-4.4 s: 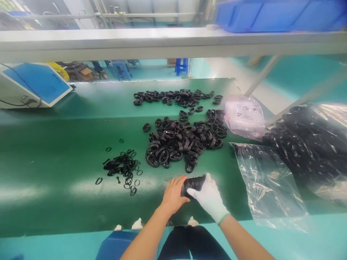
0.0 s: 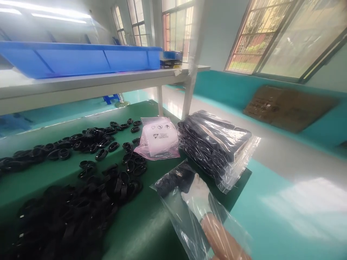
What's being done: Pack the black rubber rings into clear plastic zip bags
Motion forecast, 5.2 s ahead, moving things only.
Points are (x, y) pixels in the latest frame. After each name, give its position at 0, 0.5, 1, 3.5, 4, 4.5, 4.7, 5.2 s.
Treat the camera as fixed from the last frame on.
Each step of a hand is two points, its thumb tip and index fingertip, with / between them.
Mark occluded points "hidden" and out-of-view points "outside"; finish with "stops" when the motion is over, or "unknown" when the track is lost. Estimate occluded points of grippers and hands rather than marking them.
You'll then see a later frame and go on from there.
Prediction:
stack of black rubber rings: hidden hidden (190, 184) (184, 189) hidden hidden hidden hidden

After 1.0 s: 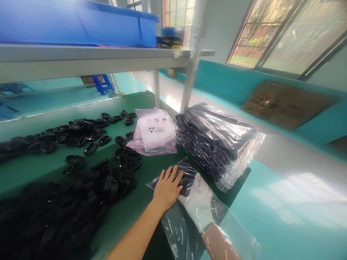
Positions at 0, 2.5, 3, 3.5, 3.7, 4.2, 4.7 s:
stack of black rubber rings: (187, 183) (180, 187) hidden hidden hidden hidden hidden
right hand: (185, 206)/(189, 182) (194, 234)/(193, 218) (208, 256)/(203, 240) unknown

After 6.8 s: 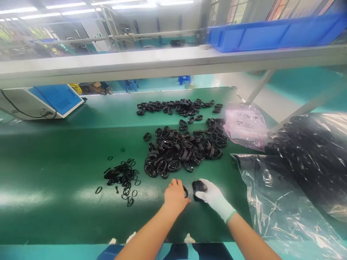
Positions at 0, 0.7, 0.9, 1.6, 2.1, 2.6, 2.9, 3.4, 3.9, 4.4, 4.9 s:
stack of black rubber rings: (199, 190) (196, 191) (195, 189) (194, 189) (193, 191) (193, 191) (191, 190) (192, 190) (192, 190) stops
left hand: (185, 200)/(179, 183) (192, 204)/(193, 182) (189, 195)/(188, 178) (178, 207)/(182, 184) (187, 206)/(185, 183) (188, 205)/(187, 182) (188, 207)/(186, 181) (188, 206)/(187, 182) (186, 206)/(185, 182) (162, 173)/(161, 173) (182, 199)/(180, 204)
right hand: (199, 194)/(200, 181) (197, 192)/(200, 180) (194, 193)/(200, 180) (194, 194)/(199, 181) (195, 193)/(199, 181) (192, 192)/(200, 180) (187, 193)/(198, 184) (191, 193)/(199, 181) (189, 193)/(200, 181) stops

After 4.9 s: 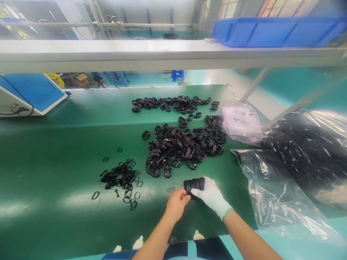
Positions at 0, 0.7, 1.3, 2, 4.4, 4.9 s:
clear plastic zip bag: (274, 191) (274, 191) (274, 191) (274, 191) (281, 186) (275, 184)
stack of black rubber rings: (195, 186) (196, 190) (196, 190) (194, 186) (258, 169) (253, 168)
left hand: (189, 196)/(188, 201) (193, 206)/(188, 182) (192, 206)/(188, 185) (188, 200)/(187, 182) (260, 187)/(255, 188) unknown
right hand: (195, 189)/(204, 179) (203, 181)/(203, 178) (192, 198)/(207, 179) (191, 193)/(204, 177) (256, 175)/(268, 163) (250, 174)/(265, 163)

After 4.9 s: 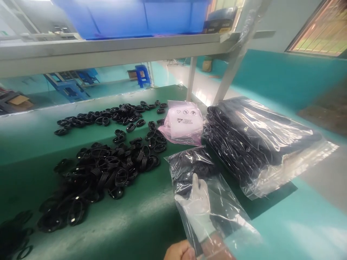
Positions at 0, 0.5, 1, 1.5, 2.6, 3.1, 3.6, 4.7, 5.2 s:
clear plastic zip bag: (206, 199) (197, 191) (196, 188) (196, 188) (192, 185) (189, 186) (185, 185) (186, 184) (185, 187)
stack of black rubber rings: (185, 183) (178, 170) (182, 163) (178, 167) (175, 164) stops
right hand: (180, 194)/(196, 174) (175, 175)/(190, 165) (188, 177)/(185, 168) (186, 178)/(190, 174) (180, 181)/(177, 179) (170, 183)/(165, 181) (171, 186)/(166, 176) (173, 186)/(168, 180) (171, 184)/(171, 180)

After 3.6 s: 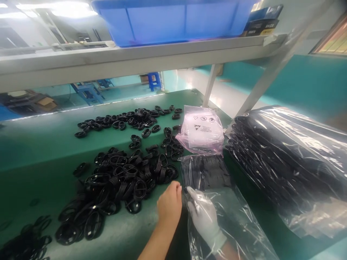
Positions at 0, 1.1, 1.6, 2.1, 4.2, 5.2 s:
clear plastic zip bag: (218, 207) (217, 205) (218, 210) (221, 210) (216, 228) (216, 228)
stack of black rubber rings: hidden hidden hidden hidden (125, 216) outside
left hand: (178, 188)/(180, 188) (184, 217)/(184, 234) unknown
right hand: (193, 202)/(188, 190) (195, 202)/(189, 194) (195, 201)/(194, 196) (216, 221)/(212, 205) outside outside/(118, 244)

